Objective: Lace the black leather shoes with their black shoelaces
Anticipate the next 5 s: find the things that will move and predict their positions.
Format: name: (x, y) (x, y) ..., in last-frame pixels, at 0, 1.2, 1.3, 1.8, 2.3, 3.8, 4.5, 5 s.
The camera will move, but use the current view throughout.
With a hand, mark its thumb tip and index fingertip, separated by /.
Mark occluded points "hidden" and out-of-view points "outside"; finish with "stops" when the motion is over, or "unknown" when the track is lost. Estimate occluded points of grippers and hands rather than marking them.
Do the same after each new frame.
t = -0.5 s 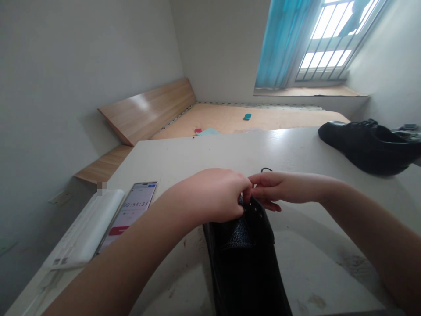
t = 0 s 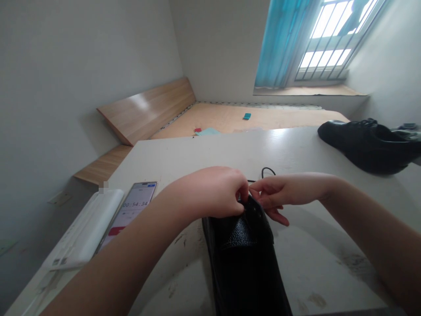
black shoelace: (264, 172) (250, 196) (250, 195) (249, 196) (249, 195) (250, 197) (251, 197) (200, 191)
left hand: (241, 210)/(243, 213) (207, 187)/(206, 181) (209, 186)/(207, 180) (205, 155)/(199, 161) (204, 192)/(207, 182) (201, 166)/(206, 171) (207, 187)/(193, 202) (202, 214)/(193, 226)
right hand: (250, 208)/(264, 209) (266, 140)/(277, 154) (258, 146)/(265, 158) (255, 151)/(261, 162) (252, 153)/(258, 166) (256, 148)/(265, 162) (241, 170)/(249, 190) (221, 207)/(225, 221)

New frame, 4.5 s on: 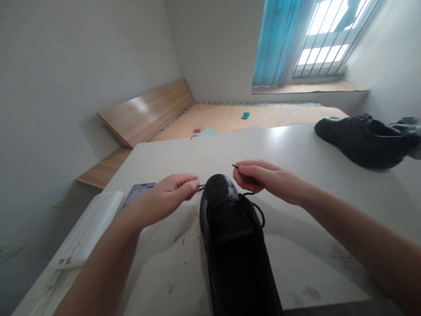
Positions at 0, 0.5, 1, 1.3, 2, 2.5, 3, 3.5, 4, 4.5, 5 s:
black shoelace: (245, 195) (196, 191) (196, 192) (201, 191) (198, 193) (198, 193) (200, 202) (194, 161) (180, 159) (171, 173) (247, 188)
left hand: (203, 186)/(190, 201) (199, 212)/(191, 224) (199, 216)/(194, 228) (205, 204)/(193, 218) (204, 206)/(191, 222) (208, 209)/(191, 225) (192, 209)/(195, 216) (193, 192)/(202, 166) (163, 160)/(161, 130) (106, 140)/(130, 115) (192, 167)/(202, 165)
right hand: (234, 168)/(242, 188) (216, 205)/(220, 218) (216, 209)/(210, 213) (216, 209)/(208, 213) (215, 207)/(208, 214) (214, 209)/(212, 215) (216, 164)/(230, 170) (205, 178)/(216, 186) (200, 184)/(209, 191) (202, 168)/(208, 177) (253, 111)/(261, 129)

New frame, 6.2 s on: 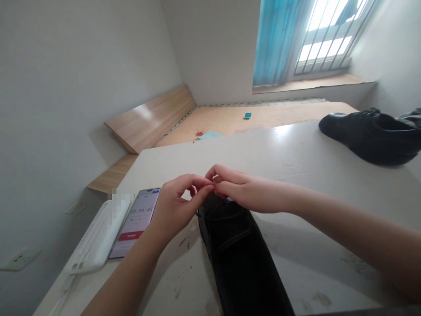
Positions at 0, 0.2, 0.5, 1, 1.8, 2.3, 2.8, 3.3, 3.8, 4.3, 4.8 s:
black shoelace: (217, 193) (220, 192) (244, 196) (243, 187) hidden hidden (227, 161) (227, 163) (228, 199) (224, 201) (221, 202)
left hand: (211, 186)/(211, 189) (206, 179)/(206, 184) (198, 171)/(211, 174) (213, 193)/(226, 187) (228, 220)/(234, 195) (233, 220)/(235, 196) (229, 211)/(240, 204) (187, 165)/(182, 190) (117, 153)/(112, 144) (190, 198)/(197, 204) (198, 212)/(185, 233)
right hand: (212, 185)/(212, 192) (206, 177)/(221, 196) (227, 137)/(243, 160) (246, 126)/(282, 168) unknown

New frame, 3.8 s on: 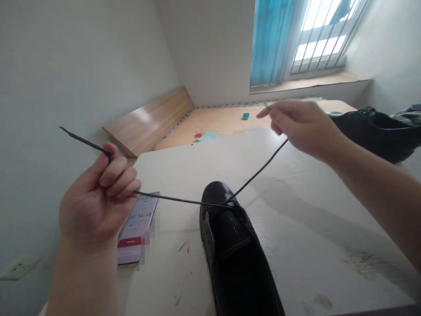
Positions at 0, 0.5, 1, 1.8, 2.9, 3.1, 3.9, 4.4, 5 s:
black shoelace: (225, 204) (222, 204) (219, 206) (216, 208) (225, 206) (221, 206) (222, 201) (245, 191) (238, 198)
left hand: (113, 160)/(107, 152) (187, 203)/(195, 208) (196, 217)/(184, 239) (196, 226)/(191, 239) (211, 232)/(191, 233) (211, 232)/(193, 232) (199, 211)/(200, 204) (219, 204)/(230, 203) (225, 197)/(223, 202)
right hand: (268, 114)/(266, 130) (248, 214)/(262, 221) (240, 216)/(247, 217) (251, 213)/(234, 211) unknown

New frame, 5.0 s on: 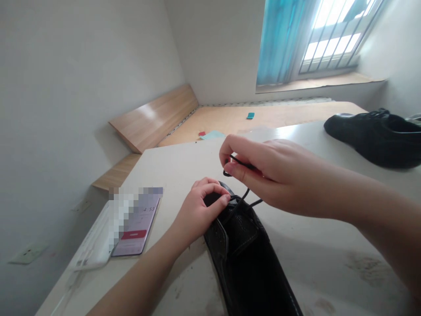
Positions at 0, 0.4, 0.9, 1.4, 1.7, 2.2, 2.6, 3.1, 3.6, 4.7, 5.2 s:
black shoelace: (243, 197) (243, 203) (235, 190) (227, 218) (225, 182) (228, 181) (230, 181) (230, 207) (227, 206) (233, 208) (233, 208)
left hand: (229, 195)/(227, 201) (225, 194)/(224, 205) (239, 227)/(239, 197) (244, 232)/(244, 210) (232, 215)/(231, 191) (233, 211)/(235, 211) (201, 172)/(197, 198) (119, 151)/(115, 157) (188, 191)/(186, 206) (212, 233)/(202, 248) (209, 233)/(197, 244)
right hand: (230, 165)/(230, 169) (247, 211)/(266, 212) (230, 184)/(242, 199) (219, 235)/(276, 253) (217, 151)/(241, 175) (214, 147)/(220, 168) (224, 146)/(227, 155) (238, 152)/(247, 157) (248, 191)/(239, 197) (252, 216)/(261, 226) (252, 215)/(261, 225)

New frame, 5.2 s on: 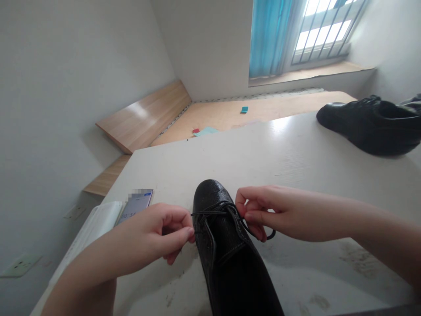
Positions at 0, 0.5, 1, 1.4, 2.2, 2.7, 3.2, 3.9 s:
black shoelace: (222, 209) (221, 209) (222, 209) (221, 213) (217, 211) (217, 209) (204, 222) (202, 214)
black leather shoe: (233, 251) (233, 251) (233, 251) (233, 251) (236, 255) (238, 256) (236, 259) (223, 264)
left hand: (198, 236)/(186, 250) (195, 241)/(180, 251) (206, 239)/(188, 257) (207, 236)/(207, 230) (194, 245)/(204, 249) (206, 244)/(204, 254) (202, 243)/(205, 246) (180, 199)/(182, 209)
right hand: (242, 215)/(251, 225) (240, 215)/(249, 223) (241, 221)/(247, 225) (239, 220)/(229, 224) (253, 224)/(236, 226) (245, 214)/(246, 226) unknown

